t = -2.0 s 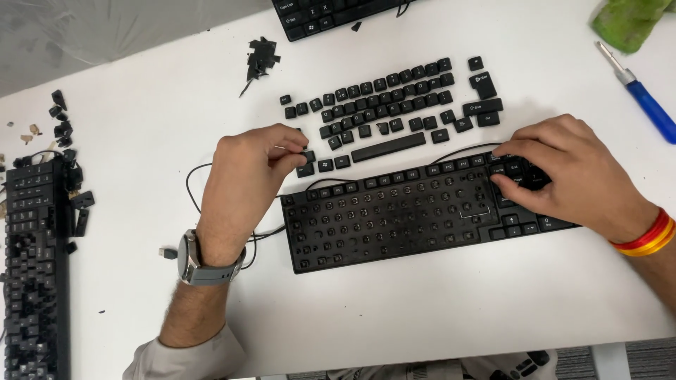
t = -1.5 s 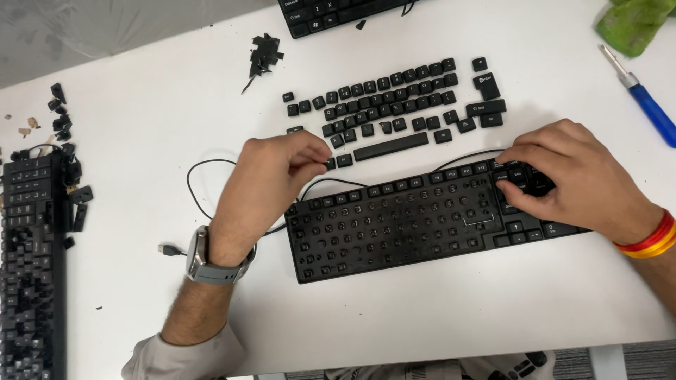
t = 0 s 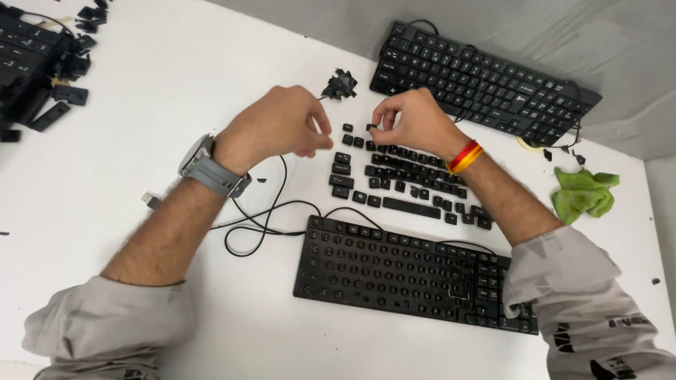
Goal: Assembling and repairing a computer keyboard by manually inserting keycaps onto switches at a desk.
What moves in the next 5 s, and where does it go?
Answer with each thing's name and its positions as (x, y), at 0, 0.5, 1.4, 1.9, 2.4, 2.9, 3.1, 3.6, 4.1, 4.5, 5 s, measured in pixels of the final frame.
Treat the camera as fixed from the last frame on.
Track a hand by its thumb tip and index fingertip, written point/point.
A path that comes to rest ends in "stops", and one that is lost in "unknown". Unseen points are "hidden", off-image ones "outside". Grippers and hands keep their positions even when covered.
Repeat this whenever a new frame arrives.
small black keycap: (353, 229) (353, 229) hidden hidden hidden (361, 217) (372, 205) (387, 120) (368, 123) stops
left hand: (327, 143)/(320, 134) (317, 165)/(307, 150) (327, 217)/(324, 208) (331, 218)/(326, 204) (333, 214)/(324, 209) (333, 215)/(325, 209) (328, 216)/(322, 207) (324, 206)/(322, 207) stops
right hand: (374, 135)/(377, 126) (366, 135)/(368, 130) (351, 238)/(345, 221) (353, 234)/(351, 224) (357, 234)/(367, 226) (365, 230)/(364, 215) (376, 213)/(373, 200) (385, 128)/(385, 117) (369, 130)/(369, 117) (366, 121)/(367, 117) (372, 117)/(374, 113)

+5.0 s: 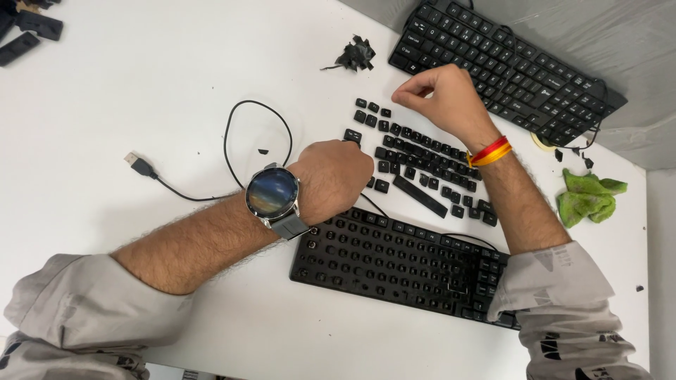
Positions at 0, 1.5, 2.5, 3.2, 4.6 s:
small black keycap: (370, 217) hidden (374, 206) (401, 182) (421, 144)
black keyboard with missing keycaps: (413, 267) (413, 267) (438, 270) (475, 269) (423, 273)
left hand: (333, 192)/(332, 192) (353, 199)/(351, 193) (351, 200)/(351, 193) (412, 192)/(417, 178) (383, 214)/(378, 203)
right hand: (395, 103)/(397, 98) (382, 218)/(384, 213) (387, 217)/(385, 208) (410, 195)/(411, 179) (429, 152)/(430, 143)

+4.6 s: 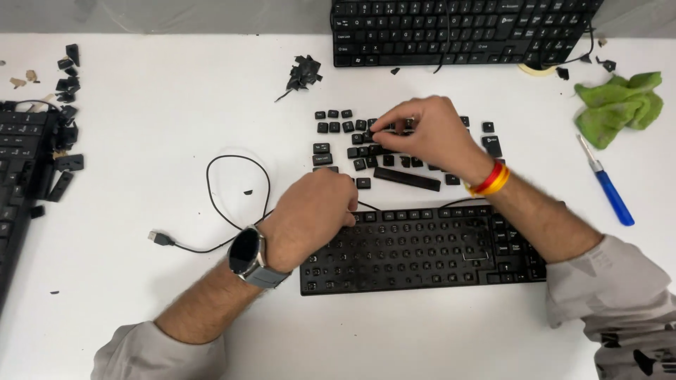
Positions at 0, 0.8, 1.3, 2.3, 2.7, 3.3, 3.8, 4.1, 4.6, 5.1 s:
small black keycap: (369, 134) (365, 109) (361, 112) stops
small black keycap: (370, 216) (370, 216) (370, 216) hidden hidden (366, 214) (369, 209) (371, 201) (373, 194) (368, 187)
left hand: (351, 220)/(343, 211) (332, 214)/(335, 213) (334, 214)/(336, 213) (343, 219)/(335, 214) (345, 216)/(335, 216) (346, 218)/(335, 213) (347, 219)/(335, 212) (349, 218)/(339, 217) (379, 194)/(362, 203) (366, 186)/(353, 201)
right hand: (378, 140)/(375, 131) (363, 106)/(363, 101) (357, 108)/(356, 103) (370, 235)/(363, 220) (368, 231)/(362, 221) (374, 231)/(377, 222) (372, 220)/(372, 210) (376, 210)/(372, 200) (374, 202)/(391, 183) (376, 199)/(397, 183)

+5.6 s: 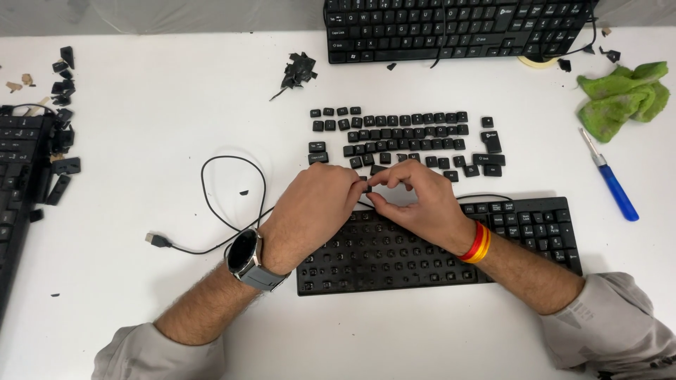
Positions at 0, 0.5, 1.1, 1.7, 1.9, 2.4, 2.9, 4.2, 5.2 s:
small black keycap: (367, 187) (388, 153) (363, 106) (361, 111) stops
left hand: (366, 187)/(351, 199) (336, 212)/(339, 213) (331, 219)/(336, 216) (328, 223)/(332, 220) (328, 224)/(333, 222) (331, 220)/(336, 215) (328, 217)/(332, 219) stops
right hand: (373, 199)/(392, 184) (388, 160)/(408, 140) (366, 109)/(373, 86) (357, 105)/(358, 88) (357, 105)/(360, 88) (368, 183)/(364, 170) (375, 227)/(379, 214) (375, 223)/(376, 210) (367, 221)/(375, 215)

